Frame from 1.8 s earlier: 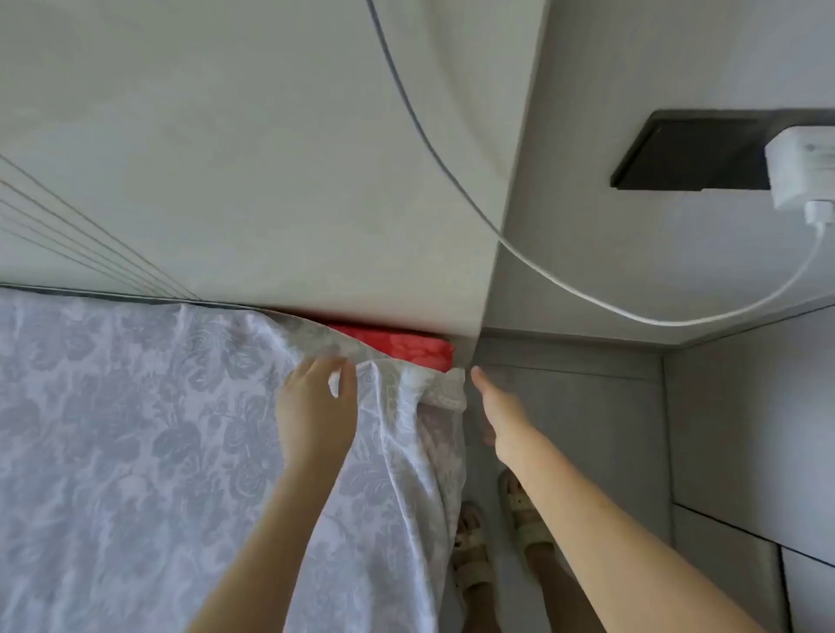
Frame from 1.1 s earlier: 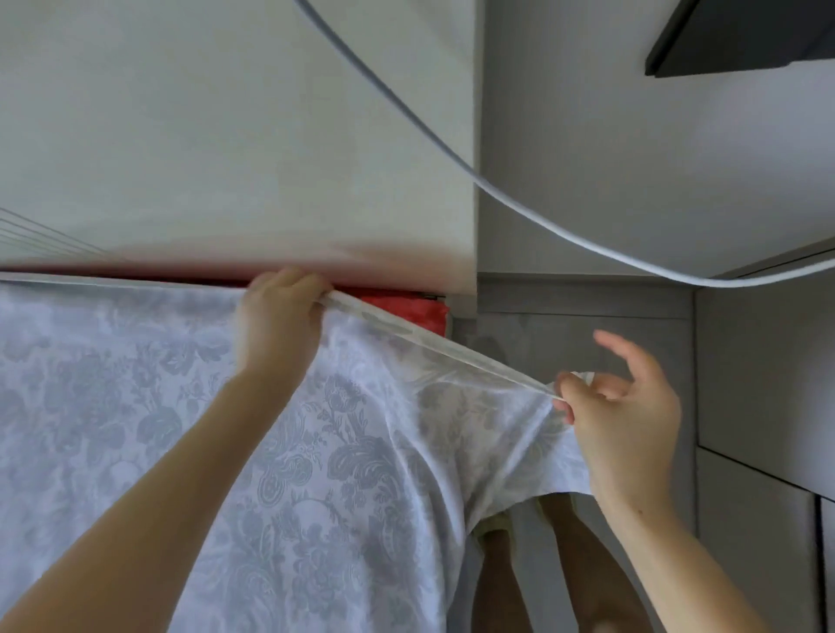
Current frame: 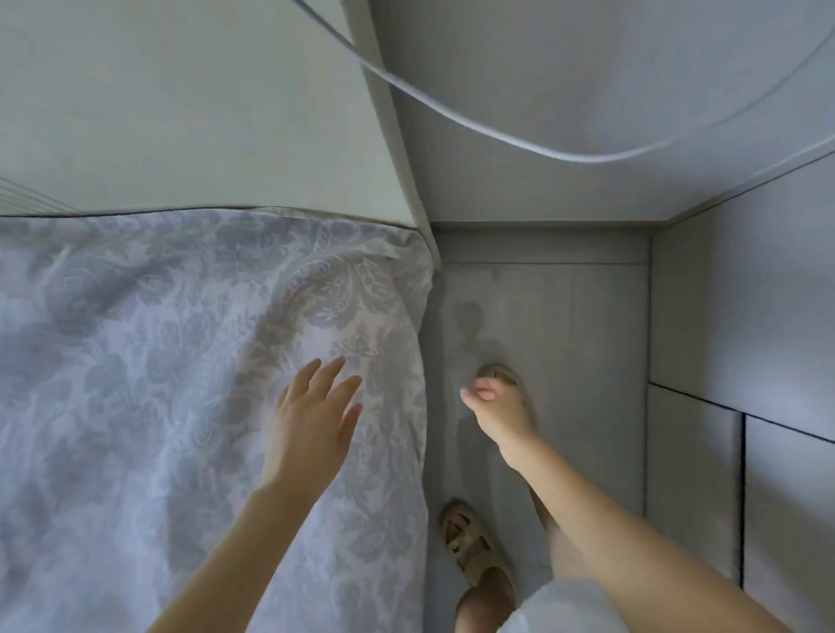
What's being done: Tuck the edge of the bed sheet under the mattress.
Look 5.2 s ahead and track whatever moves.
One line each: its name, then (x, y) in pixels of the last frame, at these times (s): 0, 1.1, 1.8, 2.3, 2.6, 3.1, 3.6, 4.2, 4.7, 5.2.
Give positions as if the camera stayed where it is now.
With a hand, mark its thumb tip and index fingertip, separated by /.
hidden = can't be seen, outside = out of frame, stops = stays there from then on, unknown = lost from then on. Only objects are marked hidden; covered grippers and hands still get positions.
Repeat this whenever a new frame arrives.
grey floral bed sheet: (196, 418) (196, 418) (196, 418) outside outside outside outside (160, 587) stops
left hand: (350, 415)/(349, 388) outside outside outside outside outside outside outside outside outside
right hand: (461, 388)/(469, 384) outside/(420, 609) outside outside outside outside outside outside outside outside

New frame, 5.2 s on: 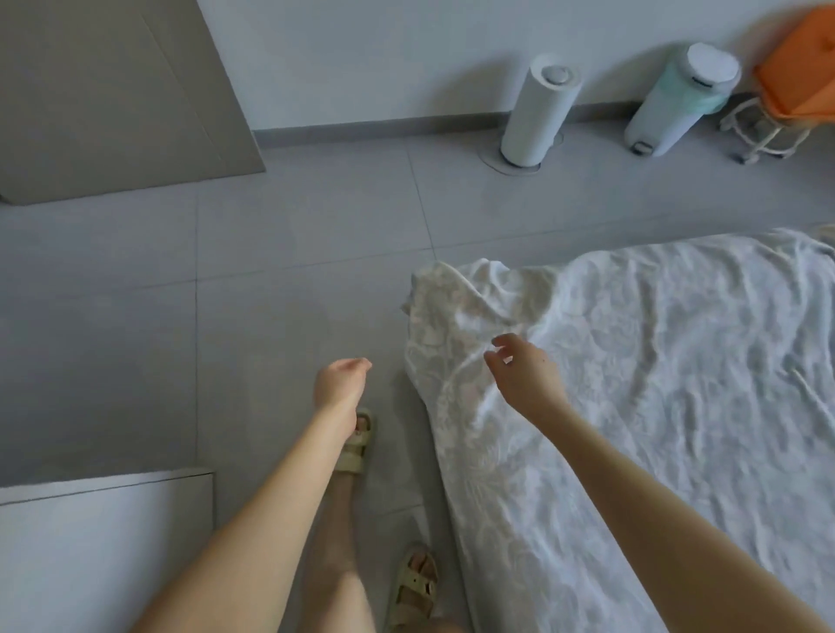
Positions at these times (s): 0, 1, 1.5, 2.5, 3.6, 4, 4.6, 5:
grey floral bed sheet: (652, 418) (505, 209) (548, 302) (472, 180) (559, 294) (615, 310) outside outside
left hand: (368, 365)/(373, 369) (458, 153)/(454, 162) (429, 245)/(423, 280) (401, 137)/(399, 131) (407, 283)/(404, 285) (445, 278)/(433, 302) (718, 521)/(689, 519) outside
right hand: (489, 346)/(492, 334) (498, 179)/(497, 188) (481, 254)/(495, 255) (544, 133)/(536, 138) (457, 267)/(462, 270) (503, 285)/(507, 286) outside unknown

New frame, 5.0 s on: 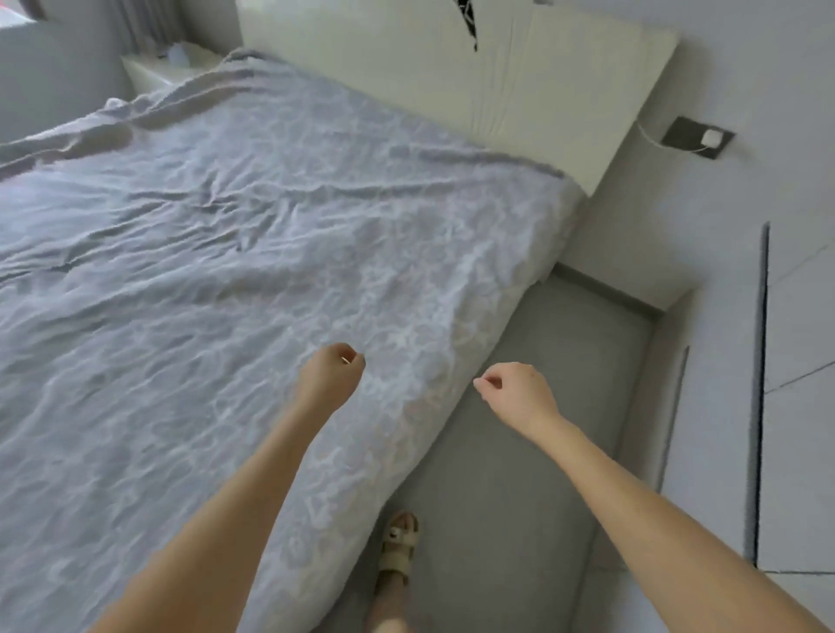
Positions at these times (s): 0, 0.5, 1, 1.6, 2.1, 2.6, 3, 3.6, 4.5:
grey floral bed sheet: (235, 287) (235, 287) (235, 287) (235, 287) (508, 161) (519, 164) (524, 166) (520, 166) (532, 151)
left hand: (359, 353)/(361, 367) (514, 200)/(509, 213) (575, 144)/(569, 153) (543, 142)/(539, 150) (544, 171)/(538, 171) (558, 170)/(552, 180) (558, 174)/(552, 180) (560, 179)/(554, 184) (570, 153)/(565, 162)
right hand: (480, 378)/(497, 402) (600, 254)/(598, 271) (646, 188)/(638, 198) (604, 167)/(599, 171) (577, 189)/(576, 193) (574, 189)/(569, 199) (581, 195)/(584, 199) (589, 197)/(589, 202) (572, 171)/(571, 183)

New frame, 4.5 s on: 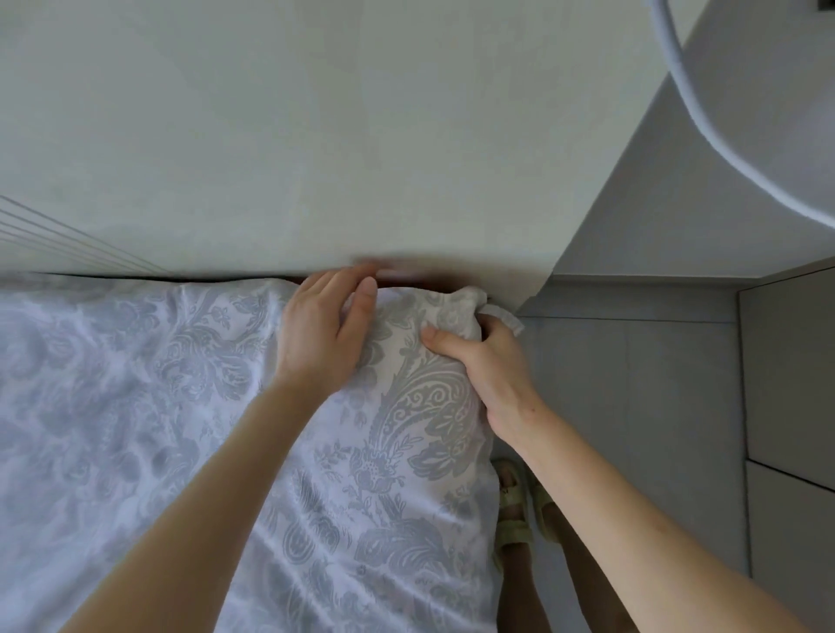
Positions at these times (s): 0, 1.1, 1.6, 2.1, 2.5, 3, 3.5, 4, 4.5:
grey floral bed sheet: (222, 424) (150, 556) (141, 547) (168, 533) (151, 552) (136, 616) (170, 577) (247, 514) (175, 424)
thin red mattress: hidden hidden (167, 305) (145, 312) (112, 318) (112, 328) (126, 340) hidden hidden
left hand: (366, 275)/(375, 271) (322, 252)/(309, 295) (351, 317)/(313, 293) (332, 327)/(301, 296) (309, 331)/(301, 294) (409, 427)/(410, 393) (362, 386)/(342, 394) (452, 290)/(439, 314) (440, 264)/(447, 274)
right hand: (416, 331)/(438, 318) (388, 304)/(374, 277) (425, 386)/(443, 344) (525, 377)/(532, 360) (445, 322)/(349, 347) (459, 325)/(346, 362) (473, 341)/(420, 345) (508, 328)/(483, 320) (409, 364)/(470, 281)

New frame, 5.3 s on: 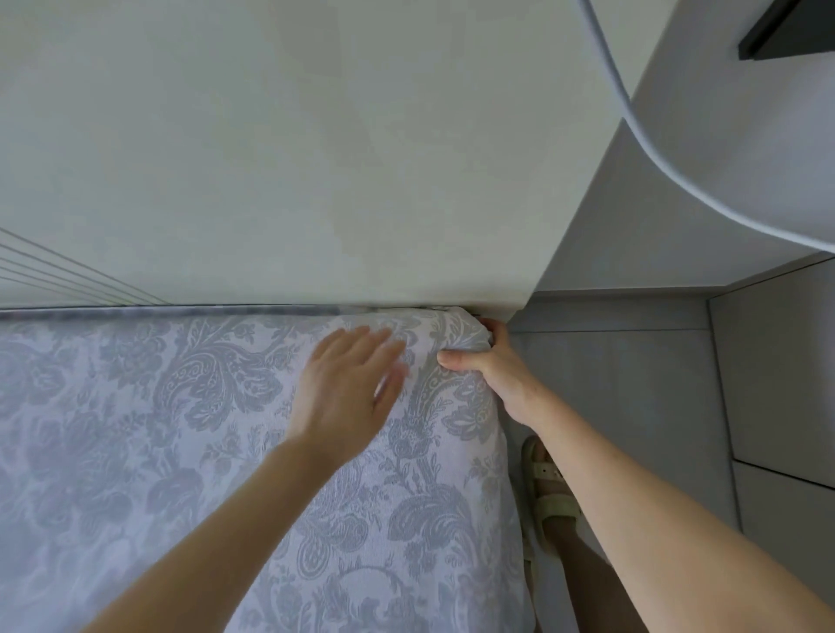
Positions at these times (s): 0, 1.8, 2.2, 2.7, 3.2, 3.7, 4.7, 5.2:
grey floral bed sheet: (235, 457) (378, 501) (356, 556) (354, 534) (362, 554) (382, 534) outside outside
left hand: (398, 360)/(399, 345) (555, 384)/(529, 377) unknown
right hand: (433, 361)/(465, 321) (506, 382)/(447, 393) (538, 554)/(500, 533) unknown

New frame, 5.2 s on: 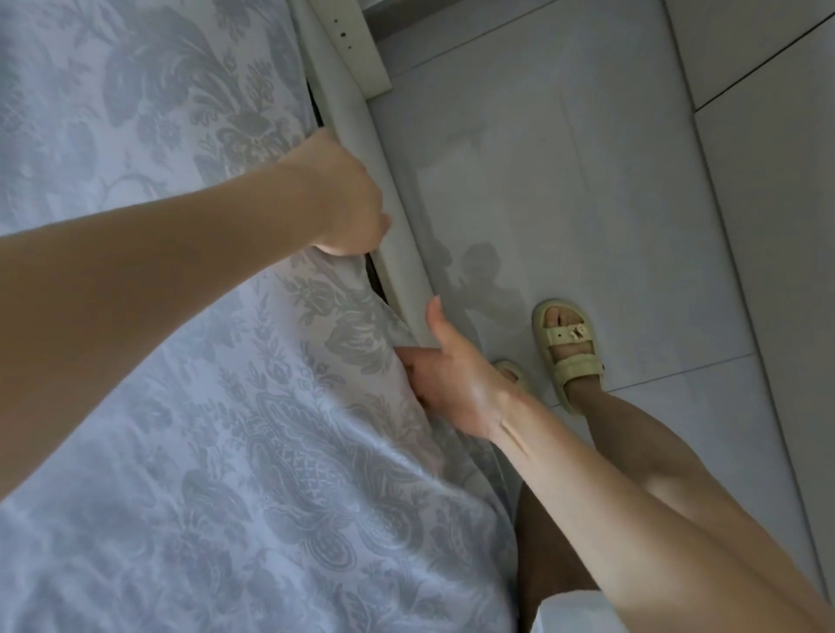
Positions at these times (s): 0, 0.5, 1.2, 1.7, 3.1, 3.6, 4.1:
grey floral bed sheet: (235, 365) (231, 383) (186, 490) outside (269, 483) (265, 451) (267, 449)
right hand: (426, 299)/(364, 351) (385, 298)/(337, 336) (511, 417)/(484, 431) outside/(497, 567) (469, 416)/(450, 395) (437, 390)/(407, 387) (433, 373)/(390, 413)

